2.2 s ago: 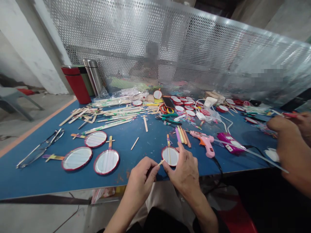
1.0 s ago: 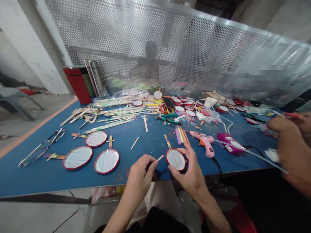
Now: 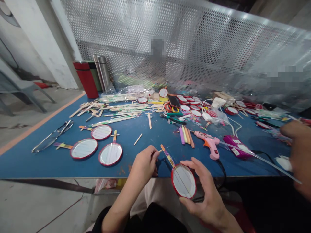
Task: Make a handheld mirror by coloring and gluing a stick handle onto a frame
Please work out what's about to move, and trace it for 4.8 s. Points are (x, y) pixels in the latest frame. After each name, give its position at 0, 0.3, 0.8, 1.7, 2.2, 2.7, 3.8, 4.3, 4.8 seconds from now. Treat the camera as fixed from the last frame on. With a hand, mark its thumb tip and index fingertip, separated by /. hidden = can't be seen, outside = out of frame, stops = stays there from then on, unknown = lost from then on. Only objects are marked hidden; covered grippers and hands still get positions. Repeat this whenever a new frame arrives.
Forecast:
right hand: (183, 191)/(192, 159) (182, 191)/(191, 159) (182, 192)/(189, 160) (180, 192)/(186, 161) (181, 192)/(185, 162) (181, 193)/(184, 163) (180, 192)/(182, 163) stops

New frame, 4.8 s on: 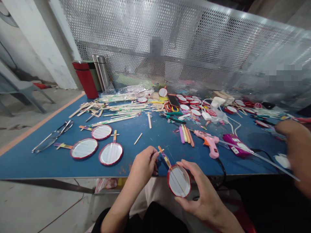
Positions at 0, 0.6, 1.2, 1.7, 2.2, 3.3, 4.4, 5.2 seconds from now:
red-rimmed round mirror with colored handle: (178, 180) (178, 180) (179, 179) (179, 179) (179, 179) (167, 153) (170, 160) (169, 159)
short wooden crosspiece stick: (161, 151) (161, 151) (161, 150) (161, 150) (161, 150) (158, 129) (167, 134) (166, 132)
left hand: (159, 152)/(157, 159) (159, 153)/(157, 159) (159, 153)/(157, 159) (159, 155)/(157, 158) (159, 157)/(158, 154) (162, 157)/(159, 164) (165, 160)/(159, 167) (164, 159)/(159, 166)
right hand: (181, 191)/(182, 163) (181, 191)/(181, 163) (181, 190)/(182, 163) (180, 191)/(182, 163) (180, 190)/(182, 162) (164, 161)/(176, 137) (172, 139)/(169, 139) (176, 143)/(175, 144)

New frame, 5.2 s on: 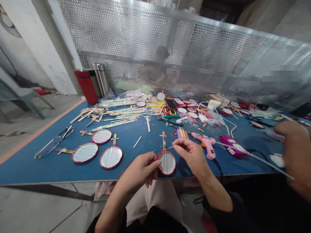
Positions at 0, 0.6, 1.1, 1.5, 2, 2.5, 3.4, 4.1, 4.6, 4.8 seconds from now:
red-rimmed round mirror with colored handle: (167, 161) (165, 158) (164, 157) (164, 157) (163, 155) (163, 154) (162, 152) (165, 146) (137, 130) (129, 130)
short wooden crosspiece stick: (163, 135) (160, 133) (160, 132) (159, 132) (158, 130) (156, 128) (153, 128) (156, 123) hidden hidden
left hand: (163, 161)/(157, 168) (161, 159)/(157, 165) (162, 158)/(157, 165) (161, 158)/(157, 163) (161, 158)/(157, 164) (161, 156)/(157, 162) (159, 156)/(155, 162) (163, 161)/(155, 162) (168, 176)/(157, 175) (168, 176)/(157, 175)
right hand: (174, 145)/(173, 146) (172, 159)/(170, 161) (169, 150)/(169, 151) (171, 154)/(171, 157) (168, 156)/(170, 161) (170, 161)/(171, 166) (157, 169)/(166, 139) (162, 154)/(167, 128) (139, 139)/(133, 116) (131, 138)/(124, 117)

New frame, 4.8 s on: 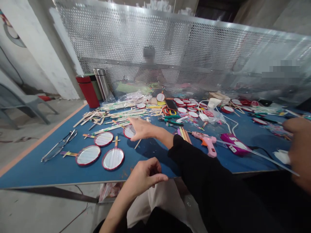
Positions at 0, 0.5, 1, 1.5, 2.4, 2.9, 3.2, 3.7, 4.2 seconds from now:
cross-shaped wooden stick handle: (148, 124) (148, 124) (148, 124) (148, 124) (148, 124) (148, 124) (148, 124) (149, 127) (161, 142)
left hand: (169, 176)/(158, 175) (169, 178)/(159, 174) (161, 166)/(157, 172) (165, 173)/(154, 187) (162, 152)/(157, 165) (170, 170)/(163, 177) (169, 169)/(162, 175) (165, 156)/(161, 163) (160, 150)/(156, 147)
right hand: (132, 140)/(125, 119) (128, 140)/(120, 122) (151, 128)/(147, 121) (188, 148)/(195, 160) (192, 147)/(193, 157) (180, 132)/(180, 137) (155, 128)/(156, 128) (148, 131)/(151, 129) (163, 147)/(163, 149)

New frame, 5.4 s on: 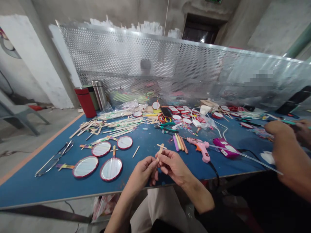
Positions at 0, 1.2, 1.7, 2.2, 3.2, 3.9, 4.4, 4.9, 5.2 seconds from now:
cross-shaped wooden stick handle: (160, 152) (160, 150) (154, 129) hidden hidden hidden hidden hidden hidden
thin short wooden stick: (136, 151) (136, 151) (136, 151) (136, 151) (141, 139) (139, 130) stops
green-handled cutting pliers: (166, 127) (166, 127) (166, 127) (166, 127) (166, 127) (166, 127) (166, 127) (164, 122) (155, 125)
left hand: (160, 159)/(158, 168) (165, 165)/(160, 169) (164, 165)/(160, 171) (163, 164)/(159, 171) (162, 163)/(157, 174) (155, 160)/(152, 174) (161, 170)/(154, 177) stops
right hand: (157, 154)/(157, 158) (158, 151)/(161, 155) (149, 129)/(150, 131) (151, 128)/(152, 125) (145, 140)/(145, 139) (184, 129)/(185, 131) (175, 128)/(177, 130) (163, 130)/(165, 127) (152, 132)/(155, 129)

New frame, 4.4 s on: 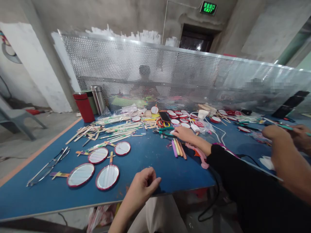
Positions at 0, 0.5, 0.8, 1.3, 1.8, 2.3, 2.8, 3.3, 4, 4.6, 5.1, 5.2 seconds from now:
green-handled cutting pliers: (165, 131) (163, 127) (153, 130) (143, 137) stops
plain popsicle stick: hidden hidden hidden hidden hidden hidden (160, 129) (159, 138) (158, 160) stops
left hand: (160, 177)/(152, 185) (161, 177)/(153, 186) (161, 178)/(154, 186) (161, 178)/(153, 186) (161, 178)/(154, 186) (161, 178)/(153, 186) (161, 178)/(153, 185) (156, 166)/(153, 167) (156, 169)/(158, 174) (157, 169)/(157, 172) (156, 169)/(156, 174) (156, 170)/(155, 175)
right hand: (173, 133)/(175, 134) (162, 135)/(163, 131) (150, 137)/(153, 134) (143, 140)/(146, 139) unknown

